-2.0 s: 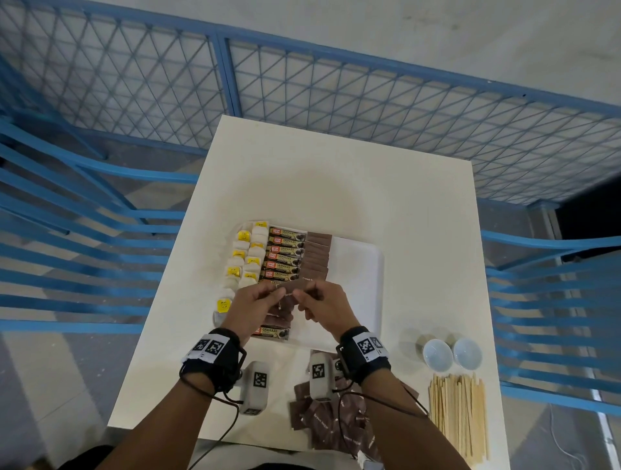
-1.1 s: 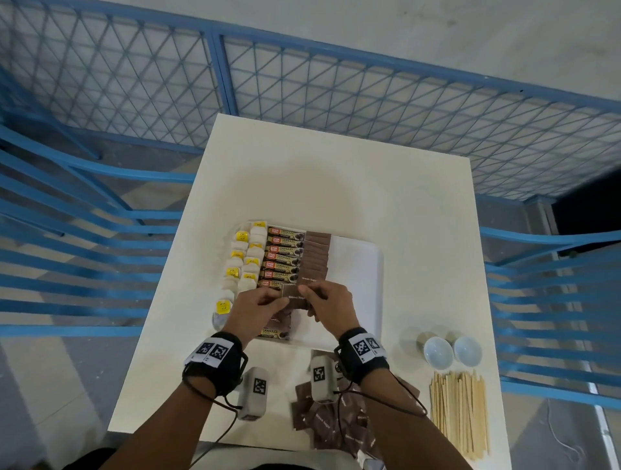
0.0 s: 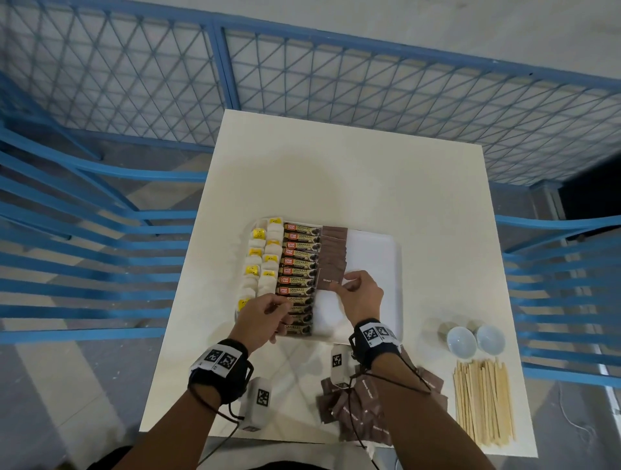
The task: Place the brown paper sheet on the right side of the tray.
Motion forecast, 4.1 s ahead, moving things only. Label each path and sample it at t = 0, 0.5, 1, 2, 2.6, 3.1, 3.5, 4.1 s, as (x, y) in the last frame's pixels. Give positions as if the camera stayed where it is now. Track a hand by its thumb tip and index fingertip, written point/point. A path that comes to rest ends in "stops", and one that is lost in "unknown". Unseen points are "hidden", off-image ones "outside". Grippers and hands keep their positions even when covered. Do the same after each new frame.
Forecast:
small stack of brown packets: hidden hidden hidden hidden hidden (324, 391) (337, 354) (311, 320)
loose pile of brown packets: (365, 407) (365, 407) (382, 406) (380, 399) (375, 395) stops
left hand: (287, 304)/(289, 306) (316, 337)/(317, 339) (375, 449)/(346, 371) (341, 389)/(341, 374) (340, 403)/(336, 376) (327, 385)/(326, 371) (326, 351)/(323, 333) (311, 309)/(321, 310)
right hand: (331, 283)/(344, 280) (365, 325)/(365, 325) (382, 425)/(402, 377) (371, 387)/(373, 361) (381, 372)/(382, 360) (379, 376)/(381, 362) (345, 369)/(349, 366) (310, 331)/(316, 331)

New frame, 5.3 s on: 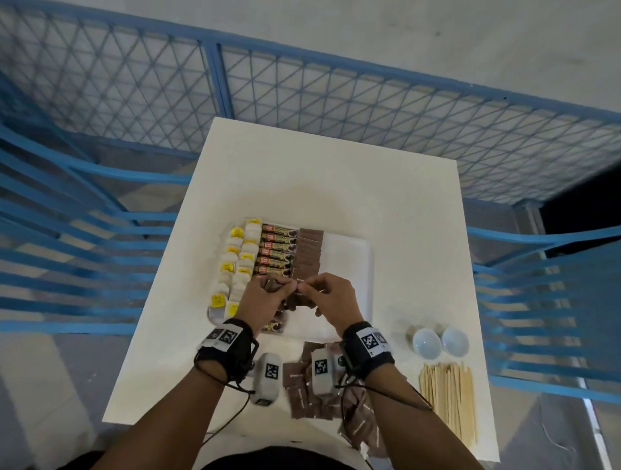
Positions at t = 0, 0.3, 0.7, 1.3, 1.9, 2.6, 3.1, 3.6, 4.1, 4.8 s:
brown paper packet: hidden hidden hidden hidden hidden (277, 295) (278, 294) (282, 284) (283, 283) (290, 290)
small stack of brown packets: (280, 293) (277, 292) (276, 296) (265, 303) (260, 300) (266, 301) (266, 308) (264, 302) (263, 296) (264, 295)
left hand: (294, 283)/(293, 284) (288, 280)/(287, 282) (297, 299)/(290, 295) (268, 304)/(274, 296) (265, 299)/(270, 291) (280, 293)/(273, 289) (270, 282)/(272, 290) (282, 297)/(275, 292) (272, 290)/(271, 291) (280, 303)/(274, 295)
right hand: (301, 285)/(305, 286) (316, 282)/(312, 283) (309, 289)/(313, 292) (304, 290)/(311, 292) (303, 288)/(315, 285) (293, 288)/(290, 291) (290, 291)/(289, 292) (288, 291)/(291, 287) (292, 284)/(291, 289) (298, 282)/(298, 284)

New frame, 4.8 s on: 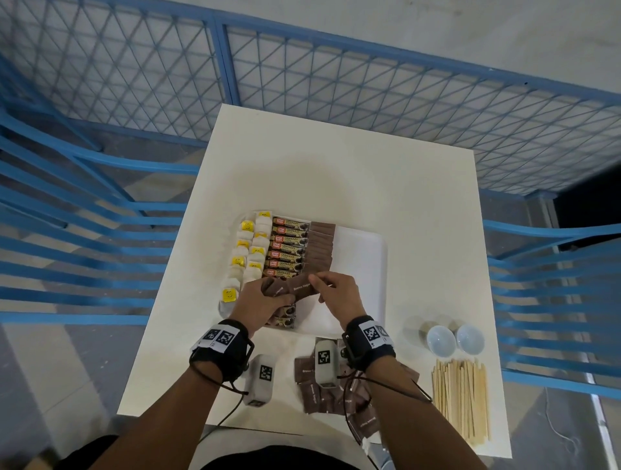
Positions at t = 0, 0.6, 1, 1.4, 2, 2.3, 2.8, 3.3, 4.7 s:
brown paper packet: hidden hidden hidden hidden (293, 293) (299, 294) (301, 300) (296, 297) (309, 293)
small stack of brown packets: (277, 290) (269, 295) (271, 297) (275, 295) (281, 304) (282, 307) (284, 312) (284, 310) (272, 300)
left hand: (293, 298)/(287, 290) (273, 296)/(281, 294) (274, 295)/(283, 294) (286, 294)/(284, 291) (286, 290)/(285, 285) (288, 287)/(288, 289) (295, 291)/(293, 289) (287, 288)/(286, 295) (282, 300)/(279, 295)
right hand: (311, 277)/(310, 279) (313, 291)/(322, 291) (312, 288)/(326, 284) (320, 280)/(326, 279) (295, 283)/(297, 285) (294, 301)/(296, 296) (298, 292)/(300, 288) (303, 291)/(302, 291) (320, 288)/(324, 289)

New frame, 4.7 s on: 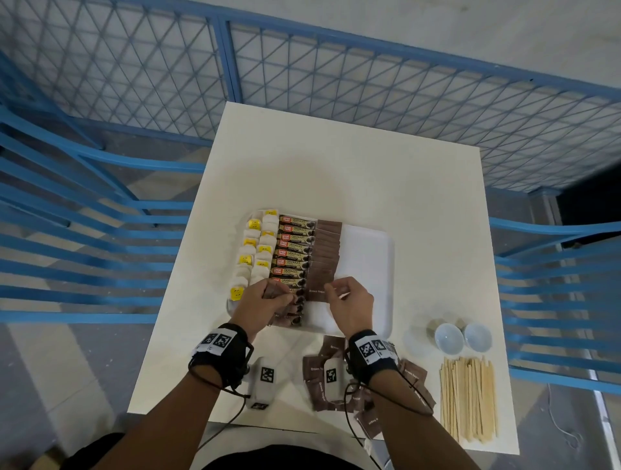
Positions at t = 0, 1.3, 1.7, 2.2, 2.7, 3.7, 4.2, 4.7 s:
brown paper packet: hidden (304, 295) (305, 296) (320, 294) (318, 298) hidden hidden hidden
small stack of brown packets: (280, 298) (292, 314) (292, 317) (283, 313) (283, 313) (284, 318) stops
left hand: (290, 299)/(287, 293) (296, 301)/(298, 302) (294, 304)/(297, 304) (286, 300)/(289, 300) (280, 313)/(288, 305) (288, 297)/(287, 300) (297, 307)/(294, 304) (290, 306)/(297, 307)
right hand: (328, 286)/(332, 288) (318, 290)/(311, 293) (309, 305)/(312, 307) (326, 299)/(329, 298) (323, 303)/(331, 302) (305, 294)/(307, 297) (313, 283)/(308, 290) (308, 305)/(309, 304)

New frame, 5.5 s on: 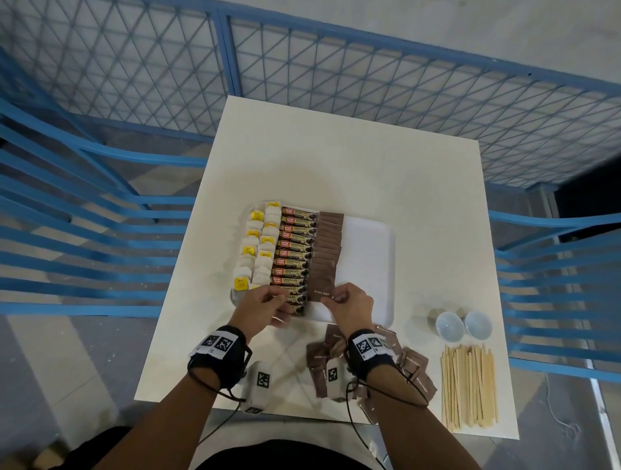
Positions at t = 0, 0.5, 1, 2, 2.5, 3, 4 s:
brown paper packet: hidden hidden hidden hidden hidden (290, 299) (314, 286)
small stack of brown packets: hidden hidden hidden (304, 340) (308, 331) (291, 319) (293, 298)
loose pile of brown packets: (363, 371) (363, 371) (362, 367) (373, 377) (383, 371) stops
left hand: (281, 298)/(286, 296) (295, 314)/(300, 314) (330, 389)/(324, 342) (309, 344)/(303, 343) (308, 315)/(323, 316) (300, 309)/(302, 293) (303, 272)/(304, 276)
right hand: (324, 300)/(332, 297) (348, 306)/(347, 305) (345, 366)/(364, 335) (358, 342)/(348, 337) (309, 348)/(312, 329) (307, 303)/(310, 300) (325, 273)/(321, 279)

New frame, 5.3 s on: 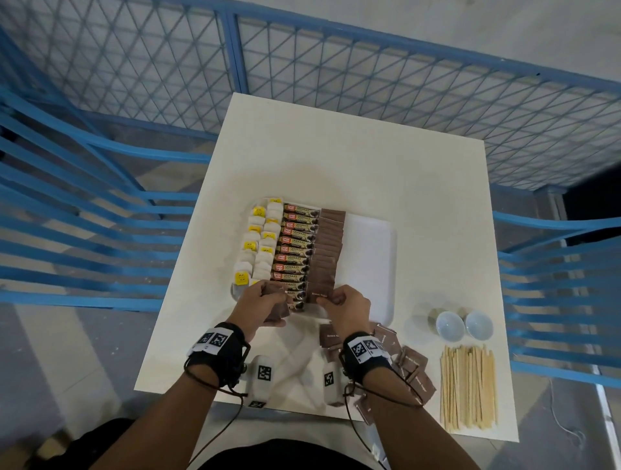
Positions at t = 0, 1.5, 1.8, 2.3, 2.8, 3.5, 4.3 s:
brown paper packet: hidden (302, 299) (310, 288) (311, 288) (321, 302) (316, 301) hidden
small stack of brown packets: (277, 301) (282, 299) (285, 302) (287, 301) (275, 306) (275, 305) (290, 298)
left hand: (284, 296)/(283, 288) (293, 289)/(293, 286) (297, 283)/(293, 284) (299, 290)/(295, 290) (285, 290)/(284, 293) (286, 291)/(284, 293) (293, 294)/(292, 289)
right hand: (319, 299)/(329, 299) (308, 284)/(306, 286) (319, 278)/(317, 280) (315, 294)/(322, 292) (322, 306)/(332, 308) (317, 309)/(330, 304) (300, 290)/(300, 287)

